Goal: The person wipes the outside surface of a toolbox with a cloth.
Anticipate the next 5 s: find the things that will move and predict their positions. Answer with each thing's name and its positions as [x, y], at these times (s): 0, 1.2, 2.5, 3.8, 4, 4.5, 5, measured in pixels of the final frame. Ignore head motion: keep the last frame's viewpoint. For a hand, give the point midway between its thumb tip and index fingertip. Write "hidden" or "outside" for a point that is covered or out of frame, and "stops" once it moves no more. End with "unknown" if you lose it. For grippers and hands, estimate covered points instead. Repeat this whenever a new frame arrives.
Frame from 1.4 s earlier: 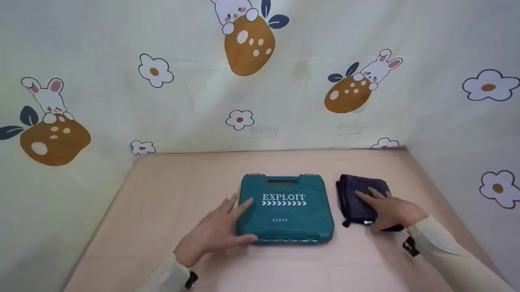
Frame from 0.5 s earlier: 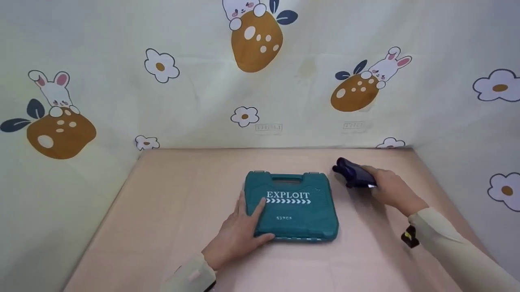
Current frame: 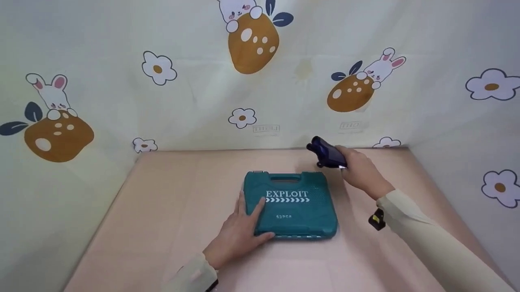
dark purple folded cloth: [329, 154] [288, 162] [265, 173] [265, 173] [267, 173] [274, 173] [280, 172]
right hand: [337, 160] [293, 162] [260, 176] [259, 177] [262, 177] [269, 181] [277, 181]

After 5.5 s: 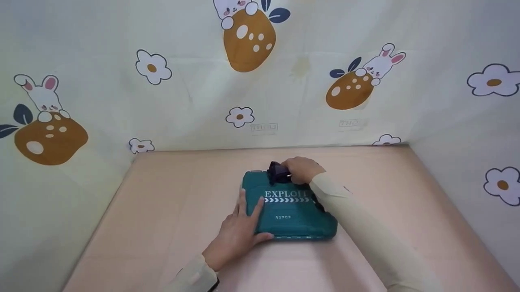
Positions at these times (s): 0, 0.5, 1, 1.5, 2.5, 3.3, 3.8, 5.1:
dark purple folded cloth: [286, 171] [297, 171] [303, 170] [308, 170] [314, 171] [266, 178] stops
right hand: [284, 179] [297, 177] [302, 176] [307, 177] [307, 173] [258, 180] [255, 187] [261, 187]

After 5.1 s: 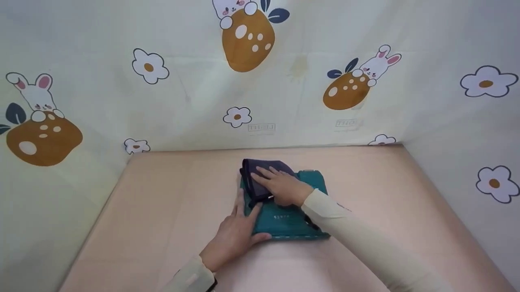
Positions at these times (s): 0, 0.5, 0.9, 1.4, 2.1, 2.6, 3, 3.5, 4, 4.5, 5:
dark purple folded cloth: [266, 178] [275, 179] [285, 179] [297, 179] [306, 178] [309, 182] [303, 185] [280, 187] [270, 190] [267, 197] [267, 203]
left hand: [263, 221] [264, 221] [264, 218] [264, 218] [263, 218] [260, 218] [255, 216] [254, 216] [252, 216] [249, 213] [247, 216]
right hand: [259, 187] [267, 187] [276, 188] [292, 187] [302, 185] [301, 190] [292, 193] [269, 198] [261, 200] [258, 210] [261, 217]

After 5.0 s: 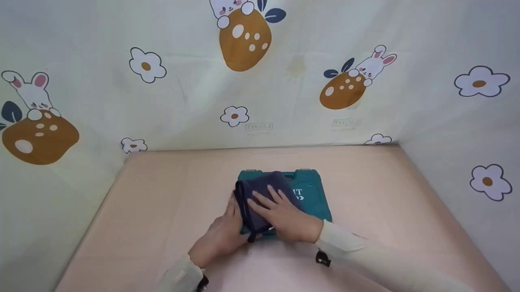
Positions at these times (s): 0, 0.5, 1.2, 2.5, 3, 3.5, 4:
dark purple folded cloth: [264, 202] [268, 206] [279, 206] [305, 195] [307, 200] stops
right hand: [258, 215] [267, 217] [280, 216] [307, 205] [307, 213] stops

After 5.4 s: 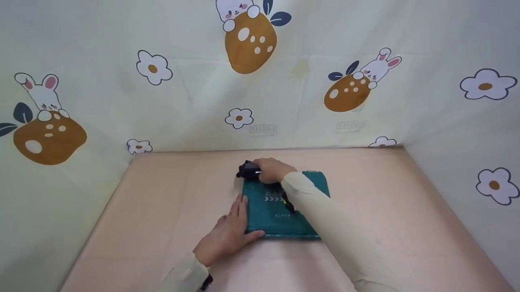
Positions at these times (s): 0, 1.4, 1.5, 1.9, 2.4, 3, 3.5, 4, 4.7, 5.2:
dark purple folded cloth: [256, 171] [269, 170] [271, 170] [273, 170] [281, 170] [295, 170] [305, 170] [314, 171] [322, 174] [322, 174]
right hand: [253, 173] [266, 178] [268, 178] [272, 180] [281, 178] [297, 174] [307, 172] [314, 172] [321, 178] [321, 177]

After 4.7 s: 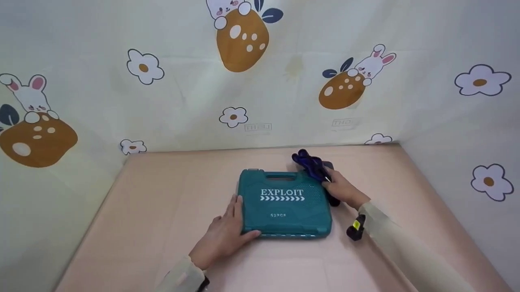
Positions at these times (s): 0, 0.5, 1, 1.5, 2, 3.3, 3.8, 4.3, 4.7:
dark purple folded cloth: [318, 172] [318, 172] [318, 173] [320, 176] [324, 181] [332, 199] [333, 200] [316, 190] [255, 209]
right hand: [317, 177] [317, 175] [317, 177] [319, 180] [321, 185] [327, 205] [328, 207] [311, 198] [261, 217]

